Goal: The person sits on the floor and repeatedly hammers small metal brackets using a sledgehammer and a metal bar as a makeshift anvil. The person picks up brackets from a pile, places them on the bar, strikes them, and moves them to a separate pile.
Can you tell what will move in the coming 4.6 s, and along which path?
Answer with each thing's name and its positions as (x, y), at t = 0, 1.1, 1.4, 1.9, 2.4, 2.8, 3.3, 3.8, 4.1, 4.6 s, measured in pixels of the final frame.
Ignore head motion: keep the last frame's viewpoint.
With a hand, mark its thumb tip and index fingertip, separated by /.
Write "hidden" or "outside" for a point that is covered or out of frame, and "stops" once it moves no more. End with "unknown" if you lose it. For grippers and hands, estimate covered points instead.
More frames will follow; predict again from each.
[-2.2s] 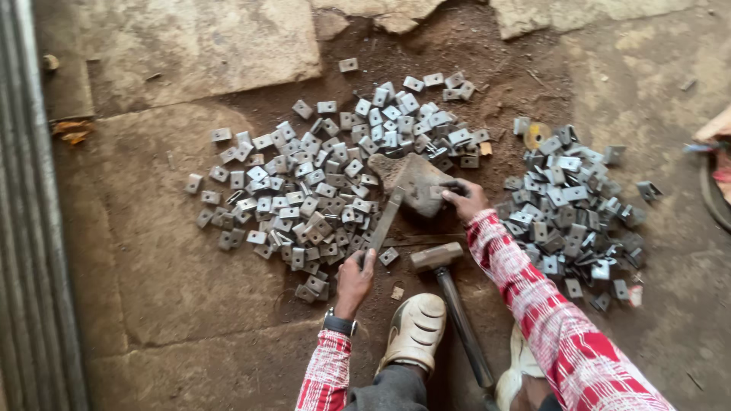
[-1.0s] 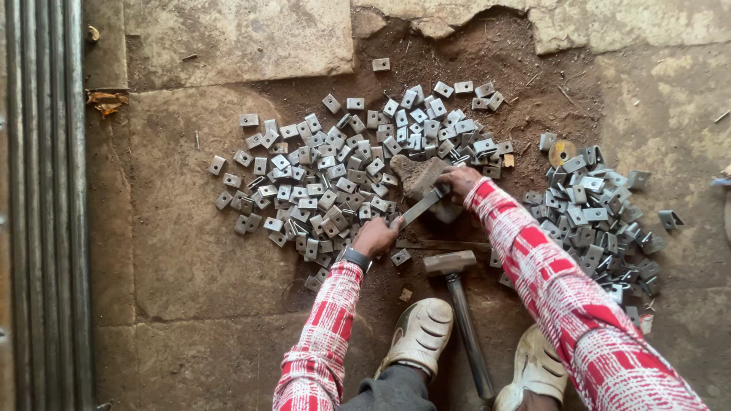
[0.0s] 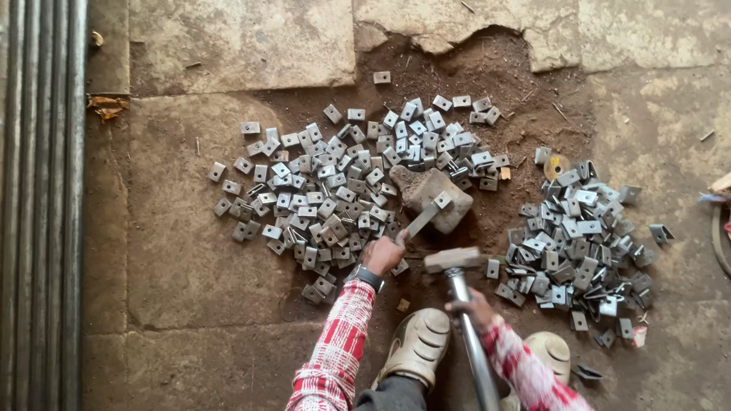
short sledgehammer: (461, 295) (626, 159) (468, 197) (465, 204) (488, 208) (500, 198) (477, 287) (470, 305) (473, 294) (473, 294)
flat metal bar: (420, 221) (422, 217) (418, 218) (422, 219) (424, 219) (424, 217) (419, 219) (399, 195) (399, 206) (401, 223)
small folded metal bracket: hidden hidden hidden hidden hidden hidden hidden hidden (513, 242) (472, 198)
left hand: (404, 230)/(393, 254) (407, 227)/(393, 242) (405, 226)/(390, 242) (407, 227)/(393, 244) (409, 227)/(395, 242) (408, 227)/(394, 244) (411, 233)/(410, 249) (394, 220)/(398, 237) (391, 231)/(393, 250) (394, 243)/(388, 252)
right hand: (446, 298)/(446, 288) (502, 196)/(532, 171) (462, 222)/(476, 193) (467, 235)/(478, 212) (473, 218)/(498, 197) (477, 210)/(517, 183) (457, 301)/(474, 276) (462, 305)/(480, 307) (504, 240)/(522, 242) (461, 201)/(463, 195)

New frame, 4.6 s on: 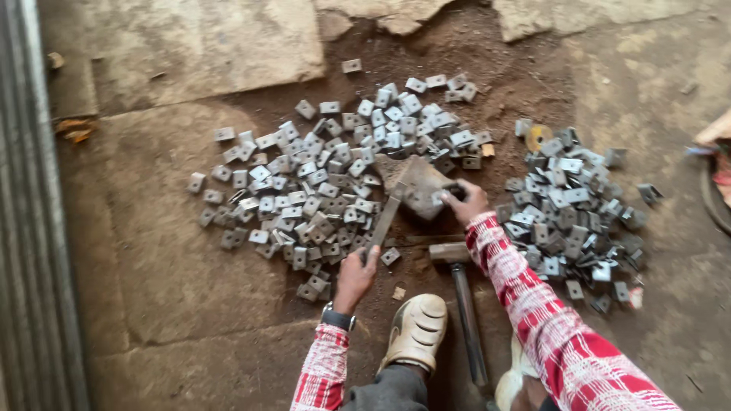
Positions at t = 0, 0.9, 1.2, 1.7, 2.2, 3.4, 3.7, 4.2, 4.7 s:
short sledgehammer: (463, 289) (463, 289) (463, 289) (462, 287) (471, 285) (496, 165) (475, 186) (454, 199) (446, 203)
flat metal bar: (383, 226) (400, 212) (402, 211) (405, 211) (409, 220) stops
small folded metal bracket: (453, 192) (423, 189) (421, 189) (424, 188) (425, 195) (426, 190) (424, 194) stops
left hand: (376, 247)/(372, 256) (386, 223)/(378, 248) (387, 224)/(375, 249) (391, 224)/(378, 245) (393, 232)/(382, 248) stops
right hand: (442, 196)/(444, 189) (433, 194)/(416, 183) (432, 183)/(413, 179) (454, 289)/(475, 268) (459, 280)/(462, 272) (452, 192)/(486, 153) (459, 211)/(488, 170) (445, 225)/(465, 188) (451, 226)/(466, 196)

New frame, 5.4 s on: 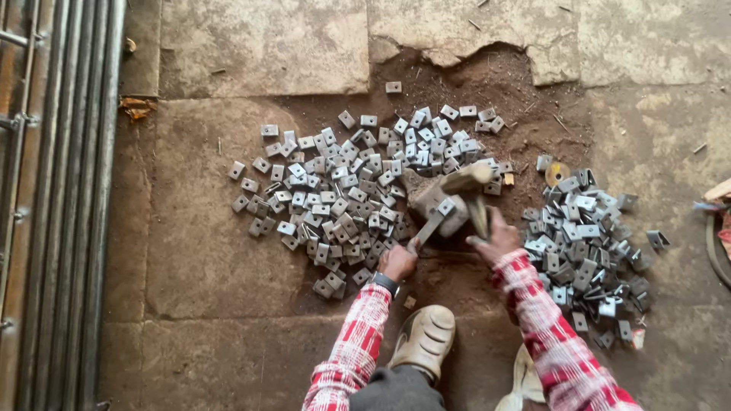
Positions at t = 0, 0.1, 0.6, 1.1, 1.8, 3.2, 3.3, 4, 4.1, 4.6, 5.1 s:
short sledgehammer: (475, 203) (491, 190) (486, 259) (466, 303) (467, 296) (467, 296) (467, 296) (464, 295) (463, 294) (492, 271) (521, 196)
flat metal bar: (428, 227) (428, 227) (429, 231) (415, 196) (381, 225) (421, 228) (422, 227) (426, 228) (426, 227) (430, 228) (430, 231)
small folded metal bracket: (445, 205) (446, 205) (447, 209) (418, 160) hidden hidden hidden hidden hidden hidden hidden
small folded metal bracket: hidden hidden hidden hidden (504, 272) (443, 210) (442, 210) (445, 206) stops
left hand: (415, 239)/(402, 253) (415, 240)/(400, 254) (416, 242)/(406, 253) (410, 213)/(416, 226) (383, 250)/(387, 260) (407, 235)/(404, 254) (408, 235)/(403, 255) (412, 237)/(399, 255) (412, 237)/(399, 252) (415, 240)/(403, 256) (416, 239)/(405, 254)
right hand: (466, 237)/(486, 205) (477, 226)/(502, 196) (470, 278)/(492, 257) (460, 311)/(471, 305) (497, 276)/(512, 272) (454, 216)/(442, 200) (457, 214)/(440, 197) (458, 313)/(476, 303) (457, 308)/(471, 301) (471, 287)/(486, 265) (465, 228)/(483, 209)

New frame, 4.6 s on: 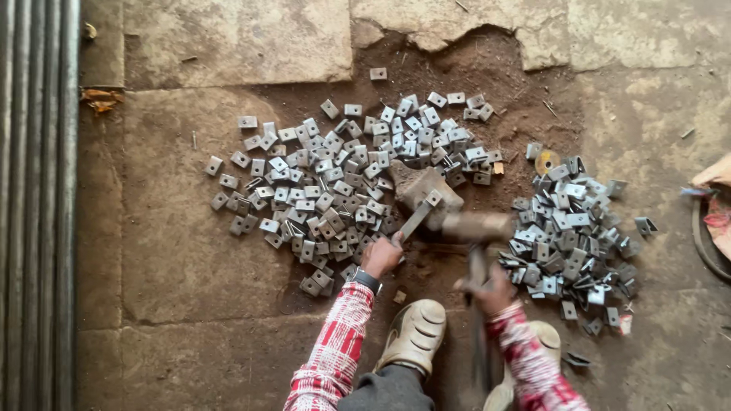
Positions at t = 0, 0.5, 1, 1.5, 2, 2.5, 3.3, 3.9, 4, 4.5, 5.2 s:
short sledgehammer: (477, 268) (507, 189) (599, 166) (523, 176) (472, 199) (472, 219) (470, 275) stops
flat metal bar: (415, 219) (415, 223) (415, 224) (414, 221) (411, 221) (415, 230) (413, 217) (392, 196) (384, 193) (381, 216) (413, 236)
small folded metal bracket: hidden hidden hidden hidden hidden hidden hidden hidden hidden (501, 223) (460, 213)
left hand: (400, 232)/(388, 247) (401, 232)/(390, 246) (400, 233)/(390, 248) (400, 234)/(390, 247) (400, 233)/(389, 247) (399, 233)/(390, 248) (402, 233)/(400, 245) (390, 215)/(397, 223) (378, 227)/(386, 239) (378, 245)/(379, 259) (397, 252)/(393, 267)
right hand: (456, 281)/(471, 258) (451, 219)/(469, 199) (504, 201)/(532, 176) (488, 207)/(526, 175) (465, 219)/(486, 196) (459, 236)/(481, 213) (453, 290)/(469, 272) (492, 268)/(506, 260) (511, 254)/(524, 249) (500, 226)/(508, 222) (466, 220)/(465, 206)

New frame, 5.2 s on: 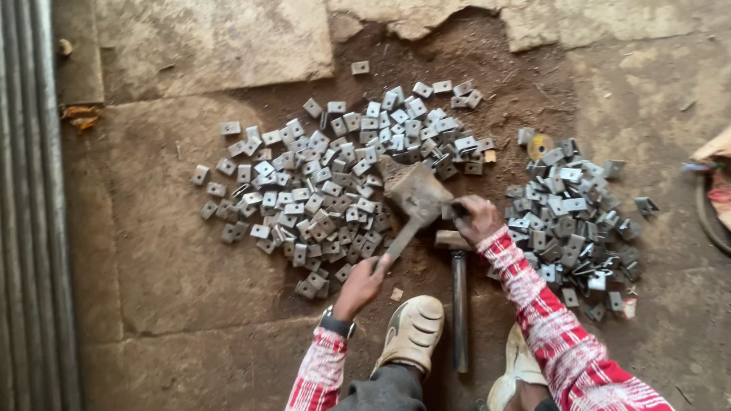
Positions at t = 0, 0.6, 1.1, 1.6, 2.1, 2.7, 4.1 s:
short sledgehammer: (459, 279) (459, 279) (459, 279) (467, 271) (669, 206) (537, 166) (530, 181)
flat metal bar: (403, 239) (405, 215) (405, 211) (406, 218) stops
small folded metal bracket: (450, 211) (430, 193) stops
left hand: (388, 256)/(385, 271) (389, 223)/(381, 245) (386, 219)/(377, 244) (391, 225)/(377, 241) stops
right hand: (456, 217)/(455, 204) (439, 197)/(425, 181) (458, 222)/(464, 207) (451, 268)/(450, 262) (504, 223)/(531, 195) (502, 200)/(526, 177) (473, 204)/(509, 179)

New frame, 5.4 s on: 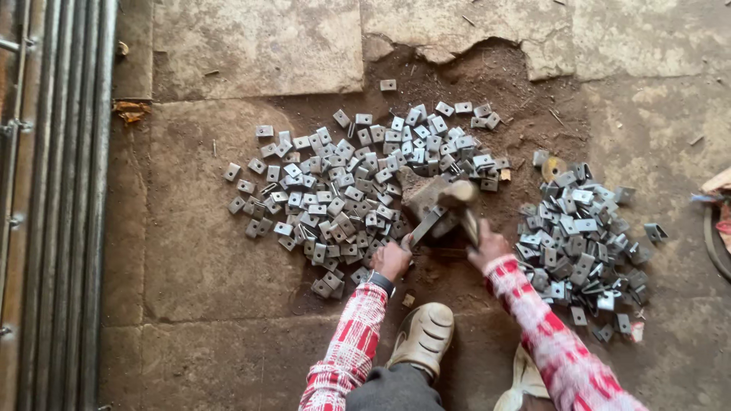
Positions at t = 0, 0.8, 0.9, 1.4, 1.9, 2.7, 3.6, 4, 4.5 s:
short sledgehammer: (467, 215) (482, 272) (477, 284) stops
flat metal bar: (421, 228) (423, 228) (425, 219) (403, 196) (395, 224) (413, 238) (416, 221) stops
small folded metal bracket: (437, 210) (442, 206) (444, 195) hidden hidden hidden hidden hidden hidden
small folded metal bracket: hidden hidden hidden hidden hidden (485, 265) (443, 204) stops
left hand: (408, 235)/(396, 252) (409, 236)/(399, 252) (409, 235)/(407, 242) (396, 219)/(401, 227) (384, 250)/(389, 264) (398, 260)/(400, 276) (398, 225)/(395, 239) (398, 224)/(387, 242) (402, 228)/(386, 246)
right hand: (466, 243)/(481, 213) (462, 287)/(490, 265) (458, 296)/(485, 272) (478, 278)/(488, 274) (537, 231)/(533, 212) (491, 276)/(477, 271) (450, 205)/(441, 194) (450, 208)/(436, 193) (465, 298)/(494, 276)

